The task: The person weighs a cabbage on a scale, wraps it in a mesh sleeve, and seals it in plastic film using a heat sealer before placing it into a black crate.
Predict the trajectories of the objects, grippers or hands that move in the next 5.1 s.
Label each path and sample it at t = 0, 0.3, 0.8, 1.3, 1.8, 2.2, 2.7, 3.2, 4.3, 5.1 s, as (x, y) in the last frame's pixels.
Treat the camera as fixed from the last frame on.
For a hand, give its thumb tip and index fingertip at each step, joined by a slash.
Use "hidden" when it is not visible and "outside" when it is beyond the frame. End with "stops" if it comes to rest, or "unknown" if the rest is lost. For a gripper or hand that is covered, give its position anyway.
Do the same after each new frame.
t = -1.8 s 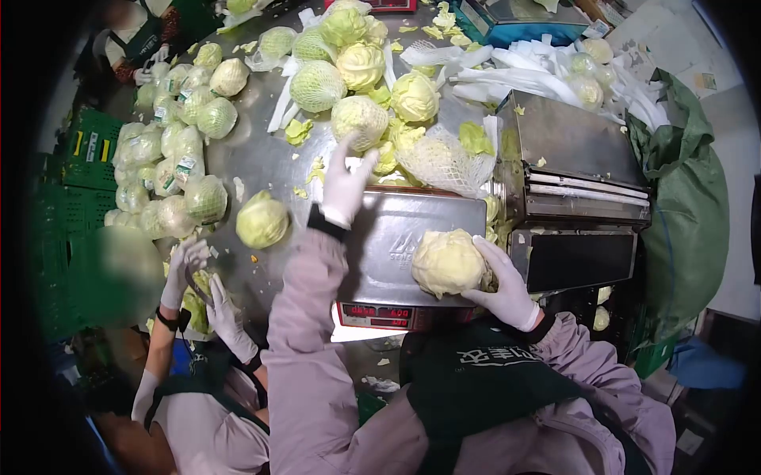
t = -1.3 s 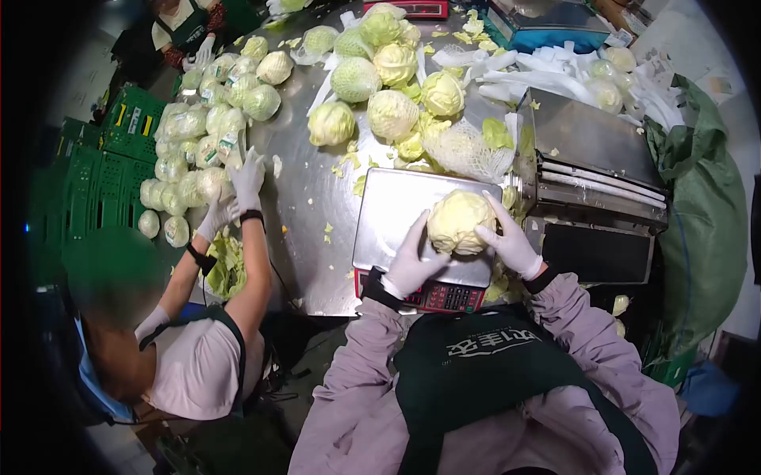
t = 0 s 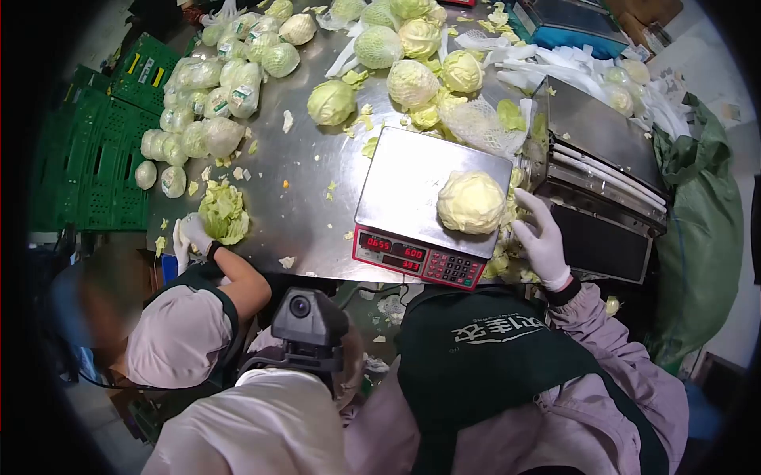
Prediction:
pale yellow cabbage: (471, 202) (471, 202) (473, 197) (474, 188) (473, 185) (476, 184) (482, 191) (463, 193) (487, 214) (502, 201)
right hand: (516, 225)/(519, 196) (495, 227)/(498, 191) (484, 205)/(493, 173) (491, 186)/(497, 164) (489, 180)/(497, 161) (491, 176)/(496, 160) (521, 175)/(500, 175) (515, 201)/(507, 197) (646, 253)/(646, 250) (641, 263)/(641, 254)

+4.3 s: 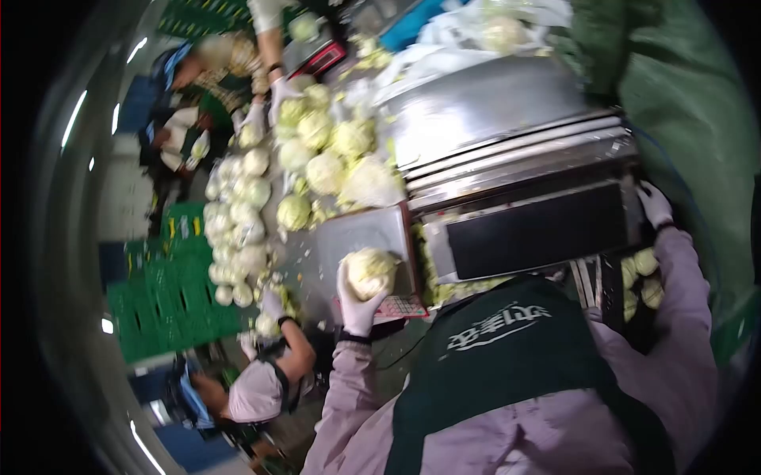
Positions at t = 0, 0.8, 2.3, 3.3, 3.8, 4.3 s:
pale yellow cabbage: (370, 272) (372, 260) (357, 271) (326, 291) (324, 291) (327, 300)
curved knife: hidden hidden (475, 238) (327, 280) (341, 249) (328, 261)
left hand: (384, 293)/(344, 265) (392, 279)/(348, 255) (343, 296)/(350, 271) (337, 319)/(315, 296) (334, 324)/(316, 296) (335, 332)/(328, 298)
right hand: (639, 189)/(643, 182) (646, 201)/(644, 187) (477, 280)/(470, 262) (345, 298)/(334, 264) (351, 266)/(344, 241) (339, 294)/(348, 277)

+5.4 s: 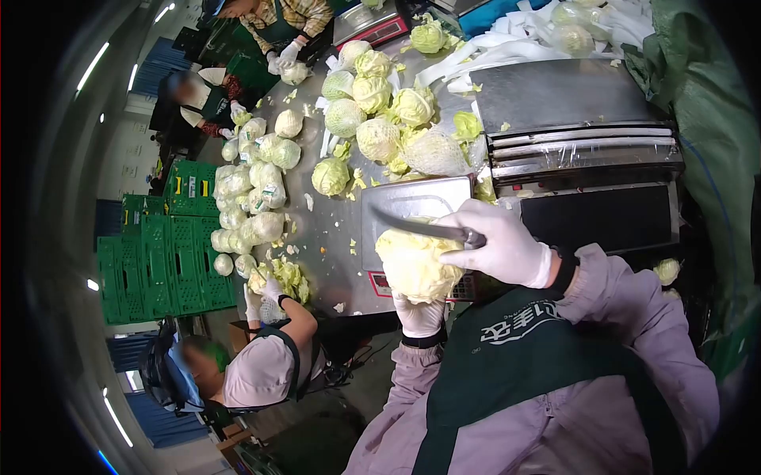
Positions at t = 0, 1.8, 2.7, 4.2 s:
pale yellow cabbage: (421, 261) (463, 224) (597, 98) (641, 51)
curved knife: (428, 229) (681, 225) hidden hidden
left hand: (394, 292)/(406, 254) (442, 239)/(446, 207) (593, 89)/(579, 66) (585, 89)/(590, 82)
right hand: (450, 250)/(448, 228) (682, 223)/(686, 217) (627, 109)/(618, 81) (715, 109)/(706, 105)

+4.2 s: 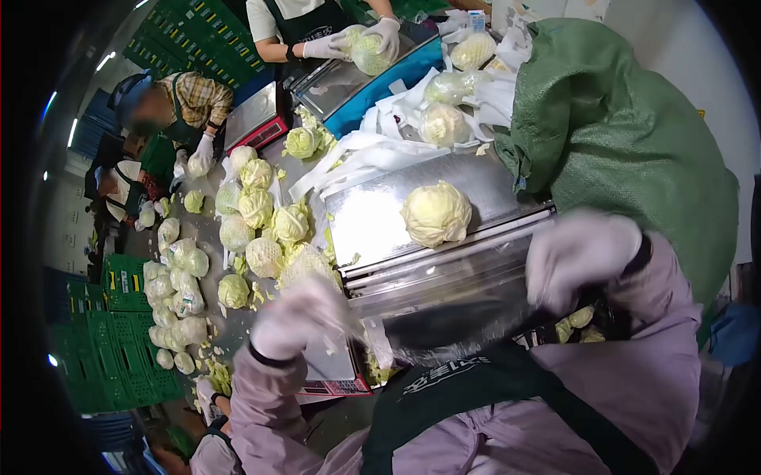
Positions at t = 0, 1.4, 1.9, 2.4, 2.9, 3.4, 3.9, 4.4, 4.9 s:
pale yellow cabbage: (436, 214) (457, 344) (475, 348) (464, 351) (460, 354) (478, 420) (560, 378) (585, 379) hidden
sheet of clear plastic film: (442, 318) (457, 346) (477, 351) (473, 355) (460, 354) (480, 421) (565, 379) (583, 380) hidden
left hand: (327, 320)/(335, 310) (436, 376)/(439, 356) (393, 365)/(419, 362) (396, 350)/(400, 365) (445, 376)/(445, 369) (502, 394)/(514, 378) (559, 354)/(555, 360) (524, 370)/(520, 359) (496, 365)/(497, 351)
right hand: (557, 256)/(542, 255) (488, 365)/(477, 350) (525, 364)/(517, 357) (549, 337)/(538, 347) (472, 352)/(467, 353) (466, 389)/(457, 385) (579, 393)/(577, 355) (587, 371)/(588, 391) (570, 355)/(579, 359)

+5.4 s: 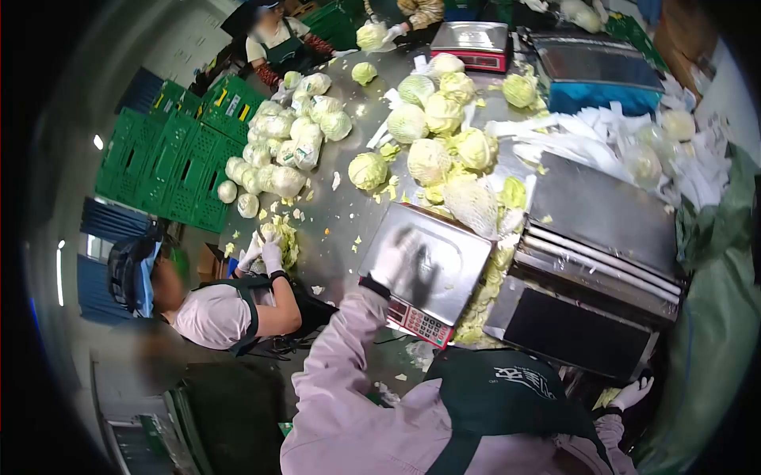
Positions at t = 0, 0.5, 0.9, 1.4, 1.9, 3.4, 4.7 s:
light green cabbage: (367, 171) (373, 168) (356, 183) (424, 263) (437, 271) (441, 269) (449, 350)
left hand: (418, 237)/(411, 226) (377, 174)/(358, 142) (351, 180)/(337, 172) (432, 285)/(394, 253) (441, 302)/(397, 265) (401, 260)/(415, 257) (436, 315)/(463, 325)
right hand: (639, 381)/(652, 378) (629, 401)/(646, 394) (620, 380)/(639, 369) (618, 344)/(634, 329) (585, 337)/(594, 317) (444, 278)/(458, 265) (468, 355)/(468, 345)

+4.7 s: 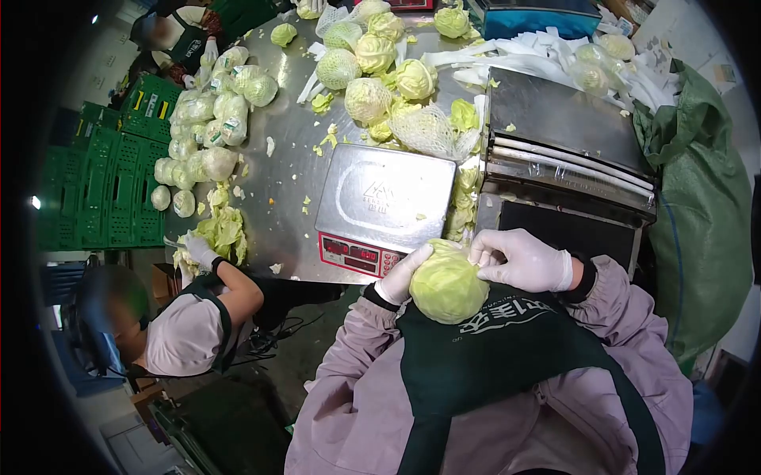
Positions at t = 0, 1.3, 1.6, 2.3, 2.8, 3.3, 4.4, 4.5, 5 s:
light green cabbage: (448, 283) (453, 295) (457, 297) (452, 291) (447, 281) (430, 248) (420, 252) (420, 257) (415, 273)
outer cabbage leaf: hidden hidden hidden hidden (492, 279) (465, 299) hidden hidden hidden
left hand: (427, 243)/(457, 249) (435, 283)/(460, 255) (441, 285)/(465, 258) (430, 267)/(458, 253) (416, 248)/(446, 241) (392, 231)/(420, 221) (365, 249)/(400, 220) (370, 263)/(401, 226) (368, 289)/(401, 250)
right hand: (482, 274)/(479, 263) (495, 298)/(490, 288) (496, 302)/(495, 295) (487, 298)/(480, 286) (481, 301)/(474, 280) (478, 316)/(461, 291) (451, 274)/(450, 224) (455, 280)/(452, 225) (473, 281)/(457, 239)

